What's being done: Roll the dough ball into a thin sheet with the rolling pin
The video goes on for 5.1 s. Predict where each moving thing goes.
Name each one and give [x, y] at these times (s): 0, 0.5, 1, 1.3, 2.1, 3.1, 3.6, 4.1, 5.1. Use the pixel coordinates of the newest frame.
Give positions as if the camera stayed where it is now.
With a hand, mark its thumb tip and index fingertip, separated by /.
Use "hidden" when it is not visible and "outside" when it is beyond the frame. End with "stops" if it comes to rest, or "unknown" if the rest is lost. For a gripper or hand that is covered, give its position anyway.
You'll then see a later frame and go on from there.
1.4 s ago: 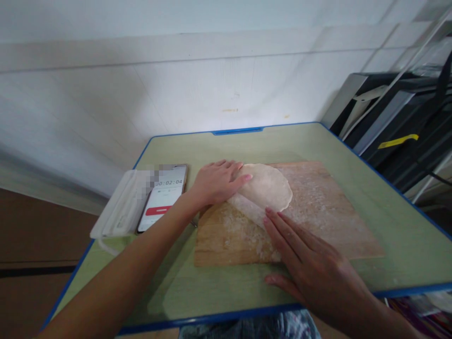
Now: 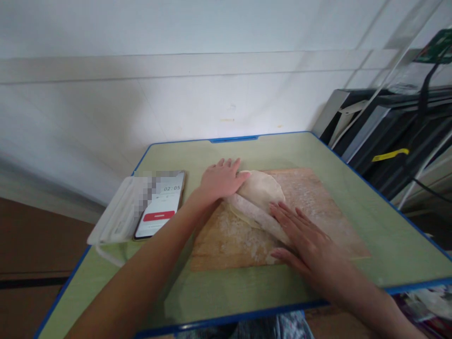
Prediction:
floured wooden rolling pin: [251, 211] [248, 215] [245, 221] [252, 211] [254, 202] [255, 196] [255, 195] [260, 214] [255, 195]
left hand: [248, 175]/[239, 162] [245, 176]/[236, 165] [237, 182]/[229, 166] [247, 169]/[236, 161] [247, 164]/[239, 167] [238, 174]/[233, 174] [240, 173]/[233, 169] [253, 216]/[240, 189] [247, 184]/[236, 172]
right hand: [272, 245]/[268, 211] [270, 243]/[264, 210] [263, 257]/[259, 219] [273, 236]/[268, 201] [276, 222]/[274, 192] [273, 189]/[267, 173] [264, 183]/[260, 166] [277, 230]/[268, 195] [263, 189]/[256, 167]

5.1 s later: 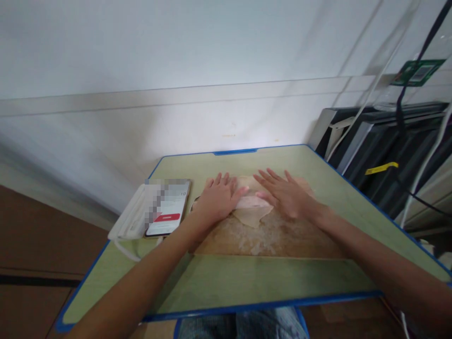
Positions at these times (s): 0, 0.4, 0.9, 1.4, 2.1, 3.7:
floured wooden rolling pin: [252, 202] [254, 209] [249, 195] [254, 218] [254, 218] [251, 209]
left hand: [244, 191]/[235, 181] [255, 215]/[243, 193] [241, 177]/[232, 170] [258, 233]/[243, 199] [256, 223]/[252, 197] [253, 200]/[244, 186]
right hand: [258, 196]/[253, 177] [261, 211]/[253, 187] [251, 175]/[248, 165] [265, 231]/[254, 199] [262, 228]/[252, 197] [261, 221]/[254, 202]

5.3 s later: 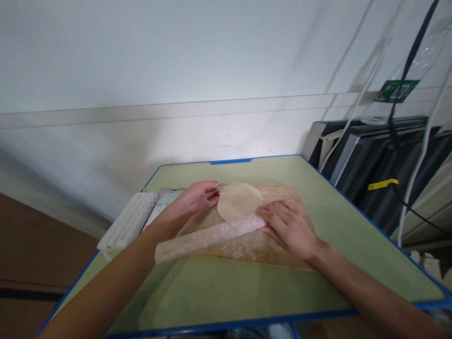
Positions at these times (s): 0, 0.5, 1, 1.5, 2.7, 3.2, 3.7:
floured wooden rolling pin: [233, 229] [230, 231] [231, 228] [229, 234] [238, 211] [243, 204] [244, 196]
flat round dough sheet: [240, 202] [240, 202] [240, 202] [239, 198] [245, 211] stops
right hand: [260, 226]/[255, 215] [259, 227]/[254, 216] [260, 227]/[255, 215] [260, 229]/[254, 218] [268, 215]/[262, 202] [267, 207]/[264, 196] [264, 190]/[262, 186]

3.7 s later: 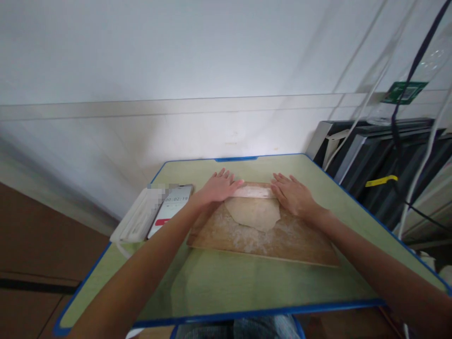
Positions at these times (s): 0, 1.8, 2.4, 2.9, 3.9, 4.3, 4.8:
floured wooden rolling pin: [252, 192] [251, 192] [253, 195] [254, 211] [253, 203] [253, 212] [254, 203]
right hand: [272, 186]/[269, 183] [269, 181]/[265, 178] [273, 192]/[269, 185] [270, 228]/[274, 205] [269, 207]/[274, 191] [267, 231]/[269, 208] [271, 209]/[273, 194]

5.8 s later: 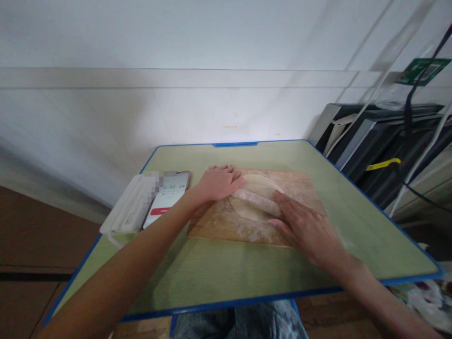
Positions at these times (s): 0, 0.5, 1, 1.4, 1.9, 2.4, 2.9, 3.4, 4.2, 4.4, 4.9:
floured wooden rolling pin: [254, 200] [255, 193] [250, 206] [253, 197] [251, 209] [253, 208] [253, 201] [251, 214] [250, 214] [252, 206] [249, 214]
left hand: [243, 179]/[240, 176] [250, 171]/[243, 159] [242, 190]/[243, 177] [253, 171]/[245, 159] [244, 190]/[240, 172] [245, 185]/[239, 170] [248, 170]/[238, 164] [237, 190]/[234, 178] [236, 188]/[235, 179] [243, 179]/[240, 173] [232, 188]/[233, 178]
right hand: [268, 221]/[272, 197] [270, 209]/[273, 192] [262, 234]/[267, 204] [270, 212]/[273, 195] [263, 224]/[271, 201] [266, 224]/[274, 200] [271, 210]/[277, 192] [264, 235]/[274, 204] [262, 242]/[270, 210] [265, 223]/[273, 202] [262, 240]/[268, 211]

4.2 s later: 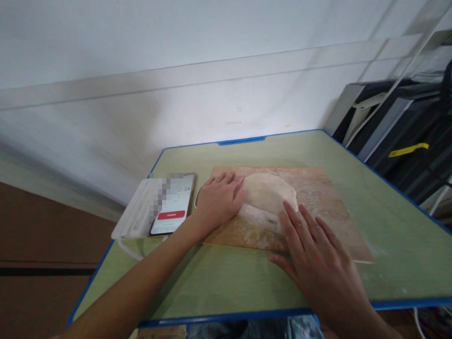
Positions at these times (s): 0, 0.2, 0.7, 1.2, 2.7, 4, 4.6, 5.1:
floured wooden rolling pin: [258, 217] [261, 206] [258, 217] [264, 210] [266, 205] [263, 203] [263, 204] [263, 219]
left hand: [243, 189]/[241, 178] [250, 178]/[247, 171] [239, 189]/[239, 177] [246, 181]/[242, 171] [254, 173]/[246, 168] [256, 171]/[248, 167] [255, 176]/[248, 173] [252, 201]/[247, 183]
right hand: [273, 249]/[281, 213] [275, 227]/[284, 202] [272, 247]/[279, 214] [276, 228]/[285, 201] [284, 224]/[283, 197] [282, 217]/[284, 196] [282, 216]/[284, 193] [281, 245]/[283, 213]

